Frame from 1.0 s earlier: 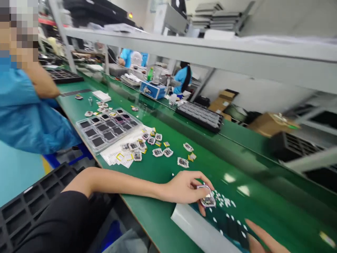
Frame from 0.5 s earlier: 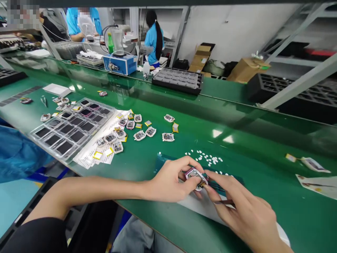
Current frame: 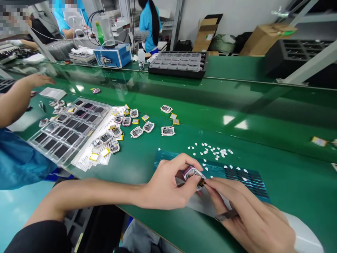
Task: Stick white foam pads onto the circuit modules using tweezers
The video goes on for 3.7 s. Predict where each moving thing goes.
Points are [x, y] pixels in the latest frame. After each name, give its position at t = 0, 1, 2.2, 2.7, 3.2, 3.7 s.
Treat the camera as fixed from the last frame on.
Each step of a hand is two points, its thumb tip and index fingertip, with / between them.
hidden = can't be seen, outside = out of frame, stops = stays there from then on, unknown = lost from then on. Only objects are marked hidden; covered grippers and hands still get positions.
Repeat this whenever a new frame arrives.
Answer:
pink-cased circuit module with battery: [194, 177] [200, 191] [195, 185] [198, 188] [203, 185] [174, 170]
metal tweezers: [225, 216] [227, 223] [226, 214] [244, 211] [218, 203] [198, 196]
left hand: [202, 181]/[200, 174] [212, 194]/[214, 192] [203, 191]/[198, 178] [203, 190]/[196, 185] [210, 181]/[206, 178] [178, 184]/[171, 175]
right hand: [214, 185]/[206, 181] [237, 199]/[220, 179] [226, 194]/[210, 178] [217, 187]/[203, 176] [223, 179]/[215, 186] [188, 187]/[184, 200]

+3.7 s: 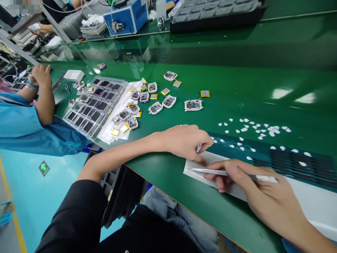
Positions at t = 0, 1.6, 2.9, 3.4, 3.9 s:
pink-cased circuit module with battery: [199, 148] [234, 138] [244, 146] [233, 147] [240, 161]
metal tweezers: [232, 174] hidden hidden hidden outside
left hand: [202, 161]/[195, 152] [230, 147]/[254, 128] [241, 156]/[265, 137] [235, 145]/[250, 138] [245, 156]/[251, 158]

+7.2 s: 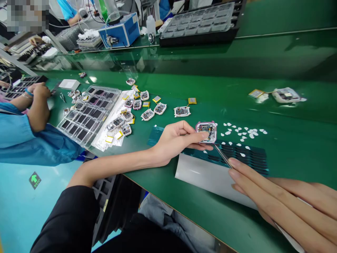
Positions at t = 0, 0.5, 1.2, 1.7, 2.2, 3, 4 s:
pink-cased circuit module with battery: [206, 132] [204, 134] [200, 137] [203, 138] [203, 137] [182, 79] [167, 77]
white-cased circuit module with battery: [286, 95] [286, 95] [286, 95] [286, 95] [286, 95] [286, 95] [257, 127]
metal tweezers: [250, 191] [246, 190] [241, 189] [240, 190] [246, 192] [258, 195] hidden
left hand: [218, 133]/[194, 137] [227, 137]/[193, 138] [227, 139]/[192, 140] [231, 145]/[202, 134] [231, 143]/[203, 135] [174, 88]/[175, 82] [266, 123]/[235, 116]
right hand: [266, 204]/[236, 181] [260, 197]/[229, 177] [260, 199]/[224, 180] [240, 194]/[225, 176] unknown

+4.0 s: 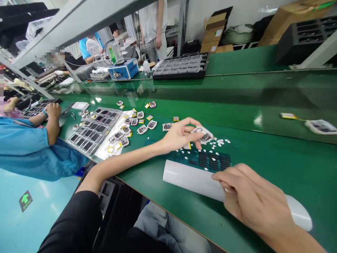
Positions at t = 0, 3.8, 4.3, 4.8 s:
white-cased circuit module with battery: [203, 135] [187, 163] [186, 161] [184, 165]
metal tweezers: hidden [214, 179] [207, 185] [201, 191]
left hand: [211, 133]/[198, 130] [196, 166]/[195, 161] [195, 168]/[193, 160] [196, 170]/[192, 168]
right hand: [224, 175]/[210, 176] [220, 174]/[202, 153] unknown

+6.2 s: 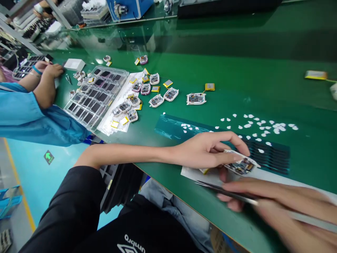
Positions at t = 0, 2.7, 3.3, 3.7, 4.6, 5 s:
white-cased circuit module with battery: [240, 163] [253, 157] [247, 160] [234, 158] [234, 165] [225, 96]
metal tweezers: [261, 204] hidden [304, 179] outside outside outside
left hand: [245, 161]/[243, 156] [253, 170]/[271, 146] [247, 157]/[263, 156] [238, 160]/[245, 161] [227, 161]/[237, 159] [229, 108]/[232, 114]

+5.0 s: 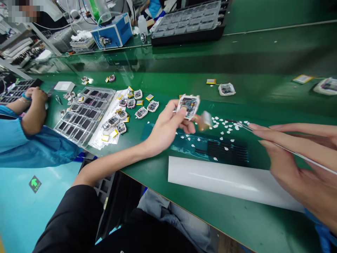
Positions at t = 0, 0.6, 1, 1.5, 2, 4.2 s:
white-cased circuit module with battery: [188, 107] [205, 129] [199, 131] [200, 132] [202, 131] [148, 89]
metal tweezers: [275, 156] [257, 171] [243, 184] [239, 184] [245, 182] hidden
left hand: [192, 116]/[196, 120] [204, 131]/[199, 131] [209, 131]/[187, 130] [217, 132]/[186, 133] [204, 133]/[199, 123] [112, 155]/[109, 154]

